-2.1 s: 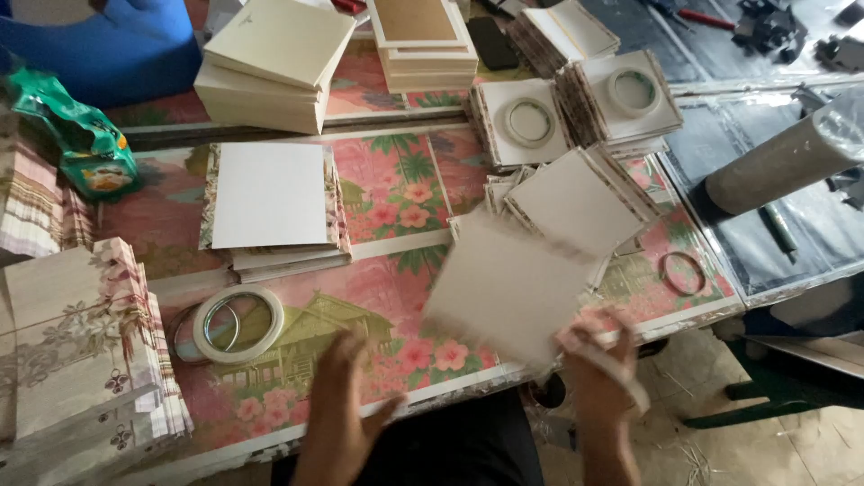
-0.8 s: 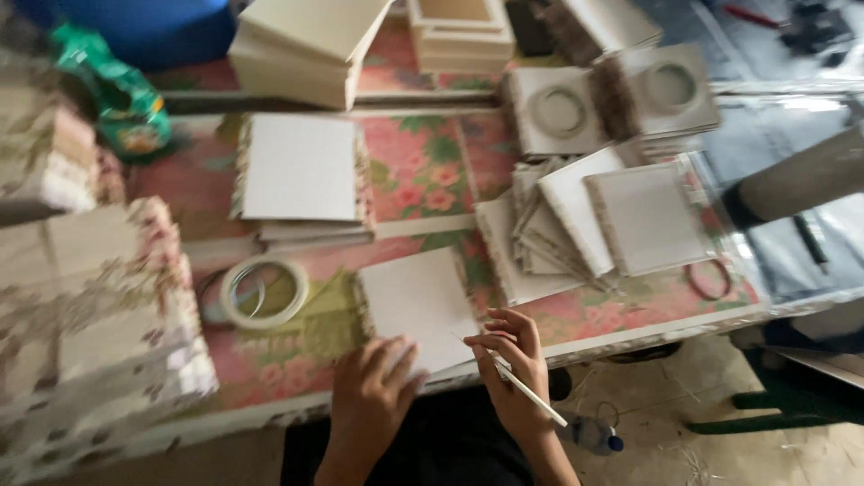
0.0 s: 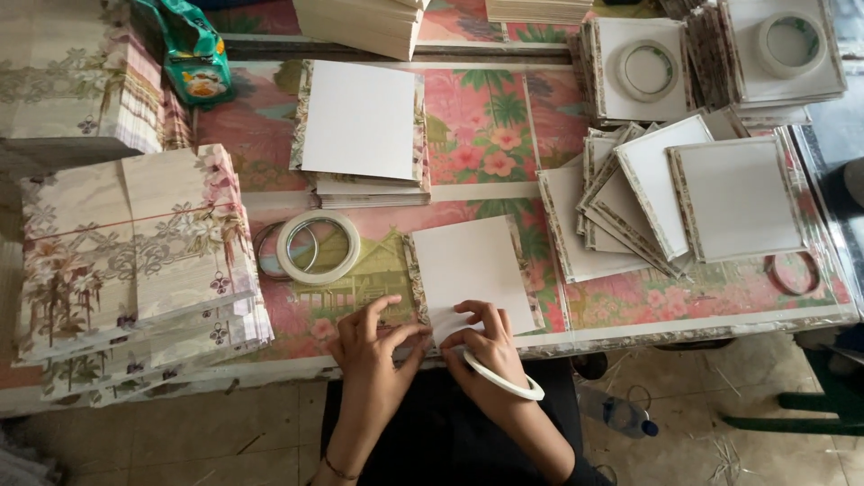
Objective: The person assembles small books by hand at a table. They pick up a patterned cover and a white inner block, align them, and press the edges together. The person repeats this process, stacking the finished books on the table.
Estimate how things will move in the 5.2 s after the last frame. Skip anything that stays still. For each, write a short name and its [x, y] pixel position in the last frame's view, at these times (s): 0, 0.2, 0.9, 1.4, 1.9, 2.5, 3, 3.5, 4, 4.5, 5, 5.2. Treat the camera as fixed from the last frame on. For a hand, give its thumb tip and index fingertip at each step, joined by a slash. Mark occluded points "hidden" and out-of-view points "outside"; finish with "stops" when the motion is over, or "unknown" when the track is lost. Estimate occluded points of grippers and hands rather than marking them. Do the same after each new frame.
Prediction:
white card with floral edges: [473, 279] [474, 280] [474, 280] [501, 283] [489, 264] [482, 267] [484, 268] [481, 269] [468, 274] [453, 267] [471, 279] [462, 263]
thin white tape roll: [502, 375] [509, 376] [594, 350] [563, 386] [529, 380] [536, 366] [593, 331] [594, 325] [531, 372] [522, 397] [515, 408] [523, 407]
left hand: [429, 345]/[428, 335] [431, 351]/[427, 334] [430, 353]/[423, 338] [453, 324]/[431, 288] [455, 335]/[457, 318] [457, 350]/[456, 322] [465, 345]/[454, 325] [460, 349]/[454, 326] [443, 325]/[421, 301] [454, 345]/[454, 312] [448, 344]/[451, 315] [450, 326]/[437, 304]
right hand: [449, 349]/[446, 349] [454, 346]/[447, 344] [542, 318]/[551, 321] [518, 360]/[522, 358] [460, 364]/[473, 320] [481, 334]/[486, 336] [536, 300]/[543, 298] [555, 293]/[555, 289] [495, 354]/[490, 352] [460, 373]/[454, 354] [453, 386]/[448, 368] [453, 386]/[459, 346]

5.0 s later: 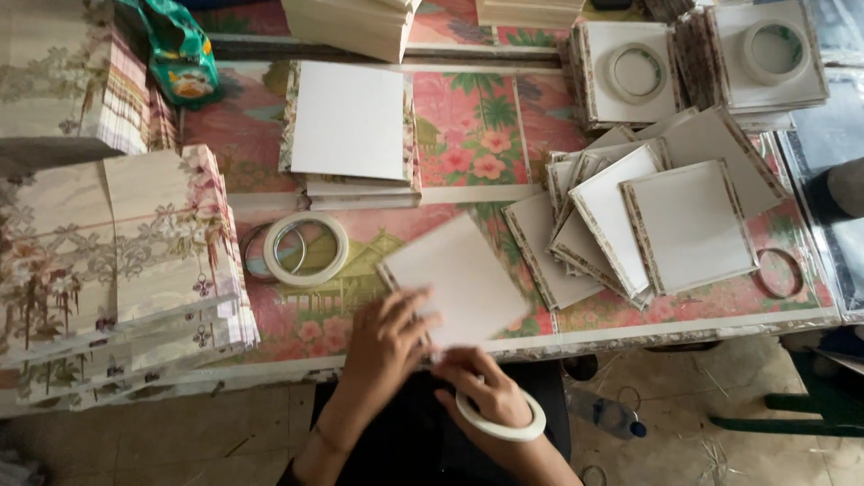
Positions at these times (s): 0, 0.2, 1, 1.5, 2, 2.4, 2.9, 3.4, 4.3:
white card with floral edges: [456, 283] [448, 267] [450, 270] [450, 270] [448, 270] [450, 291] [446, 264] stops
thin white tape roll: [501, 412] [508, 410] [513, 358] [580, 303] [569, 304] [527, 380] [482, 379] [509, 376] [578, 311]
left hand: [435, 348]/[438, 319] [437, 330]/[425, 308] [440, 350]/[427, 318] [442, 350]/[424, 318] [442, 353]/[421, 319] [378, 309]/[351, 289] [428, 332]/[417, 319] [427, 348]/[415, 320] [430, 352]/[416, 325]
right hand: [440, 390]/[434, 372] [439, 389]/[445, 350] [456, 337]/[465, 334] [526, 284]/[533, 280] [533, 281]/[534, 282] [481, 360]/[483, 360] [425, 366]/[432, 324] [455, 345]/[456, 342] [526, 288]/[532, 283]

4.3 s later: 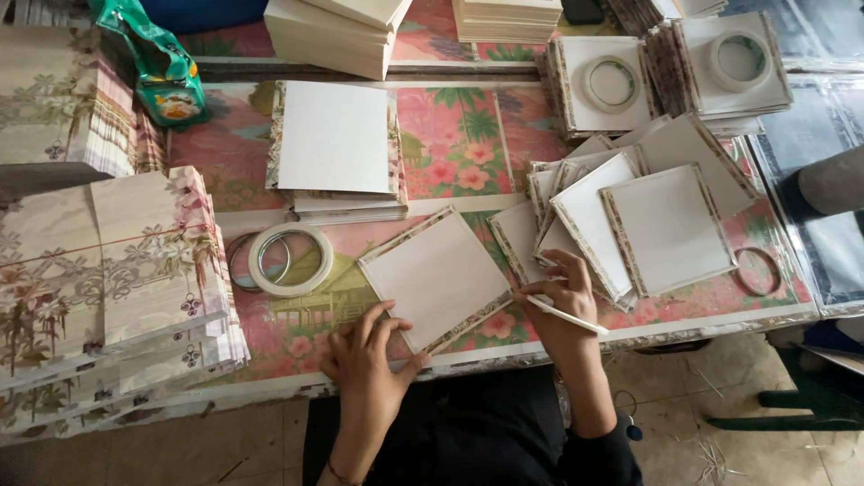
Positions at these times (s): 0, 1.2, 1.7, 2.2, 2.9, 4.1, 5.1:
white card with floral edges: [670, 229] [670, 229] [670, 229] [670, 229] [649, 220] hidden hidden
white card with floral edges: [436, 281] [427, 292] [426, 291] [428, 310] [464, 263] [566, 241] hidden
bunch of floral-edged cards: [583, 227] [583, 227] [583, 227] [583, 227] [595, 228] [563, 248] [490, 287]
thin white tape roll: [567, 316] [547, 374] [540, 380] [653, 380] [781, 293] [669, 214] [587, 325]
left hand: [423, 362]/[409, 336] [481, 341]/[469, 304] [479, 336]/[474, 302] [456, 308]/[418, 230] [421, 240]/[423, 251] [538, 239]/[469, 204] [464, 347]/[429, 267]
right hand: [515, 295]/[521, 290] [505, 344]/[506, 343] [520, 357]/[518, 360] [616, 338]/[625, 325] [724, 248]/[771, 225] [620, 220]/[627, 187] [517, 327]/[555, 264]

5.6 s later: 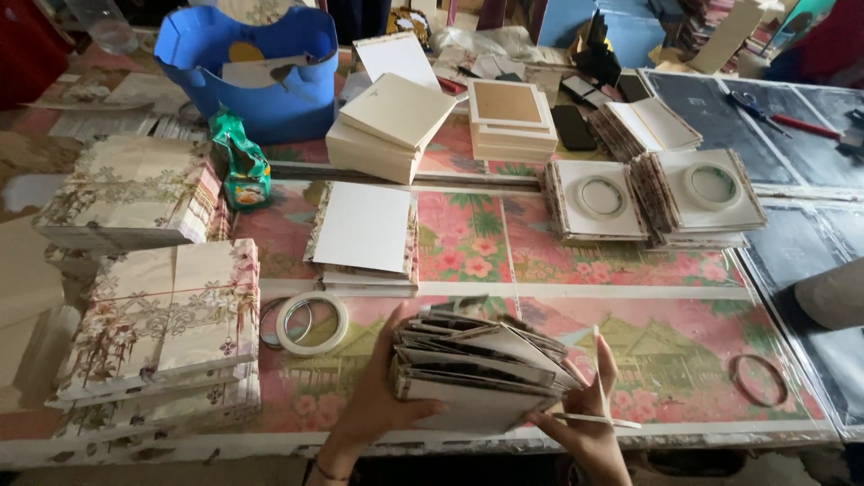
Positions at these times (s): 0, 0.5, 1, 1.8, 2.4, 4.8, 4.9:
bunch of floral-edged cards: [479, 374] [467, 385] [481, 378] [486, 396] [468, 383] [489, 408] [485, 412]
thin white tape roll: [594, 420] [597, 435] [655, 411] [591, 414] [547, 416] hidden [558, 466]
left hand: [442, 406]/[400, 306] [421, 386]/[400, 367] [418, 387]/[408, 364] [425, 409]/[408, 377] [416, 363]/[392, 349] [458, 420]/[452, 404] [453, 427]/[447, 411]
right hand: [529, 422]/[597, 340] [555, 396]/[611, 353] [589, 389]/[642, 357] [572, 393]/[583, 344] [494, 404]/[542, 366] unknown

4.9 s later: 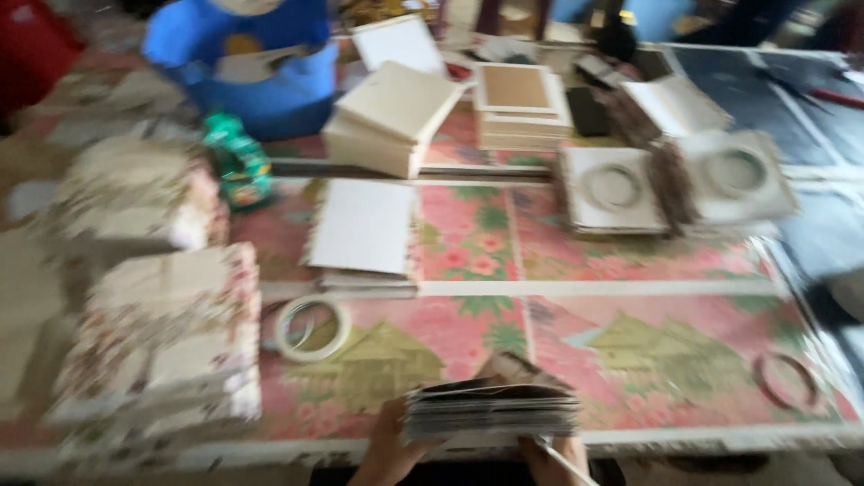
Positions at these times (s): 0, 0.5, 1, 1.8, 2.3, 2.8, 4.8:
bunch of floral-edged cards: [491, 408] [499, 366] [449, 360] [576, 173] [613, 174] [630, 168] [603, 184]
thin white tape roll: [567, 462] [608, 465] [653, 284] [778, 237] [693, 235] [667, 232] [582, 446]
small whitish tape roll: [613, 186] [613, 186] [613, 186] [754, 153] [693, 151] [641, 168] [619, 179]
left hand: [455, 428]/[450, 411] [485, 393]/[470, 379] [446, 387]/[417, 368] [534, 192]/[517, 197] [588, 178]/[572, 197] [581, 192]/[564, 150] outside
right hand: [520, 427]/[537, 400] [554, 421]/[588, 376] [613, 245]/[664, 213] [722, 182]/[812, 158] [669, 184]/[696, 172] [634, 195]/[667, 162] [547, 385]/[542, 379]

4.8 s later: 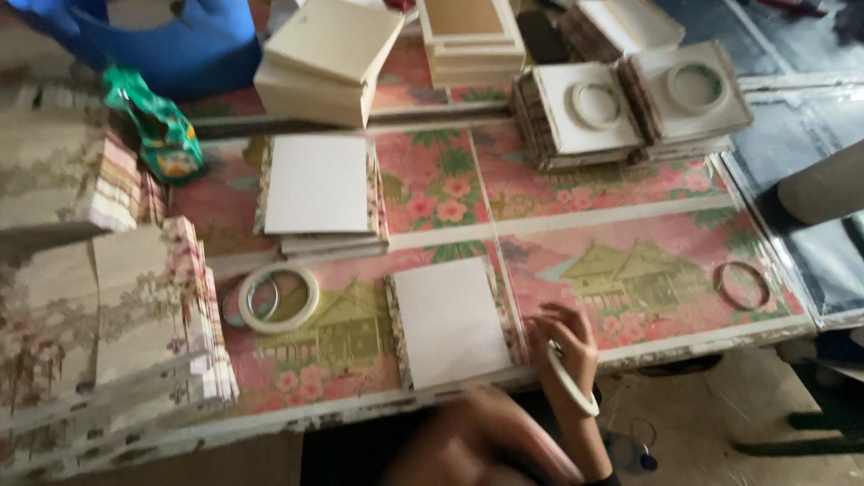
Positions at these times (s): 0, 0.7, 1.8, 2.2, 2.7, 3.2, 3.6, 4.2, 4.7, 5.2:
white card with floral edges: [450, 321] [437, 318] [442, 318] [447, 319] [464, 319] [462, 301] stops
thin white tape roll: [572, 379] [479, 417] [581, 380] [574, 381] [548, 420] [515, 417] [515, 420] [535, 420] [522, 397] [577, 360]
left hand: [458, 469]/[472, 449] [400, 381]/[397, 373] [404, 389]/[396, 373] [405, 389]/[398, 374] [454, 375]/[429, 345] [449, 364]/[443, 348] [448, 379]/[443, 351] [448, 379]/[451, 375] [446, 380]/[448, 380] [453, 383]/[436, 361]
right hand: [535, 326]/[529, 321] [416, 388]/[420, 388] [524, 359]/[531, 355] [517, 359]/[526, 360] [500, 394]/[504, 391] [465, 383]/[462, 352] [468, 388]/[468, 382] [470, 393]/[473, 392] [472, 373]/[473, 367] [517, 341]/[523, 336]

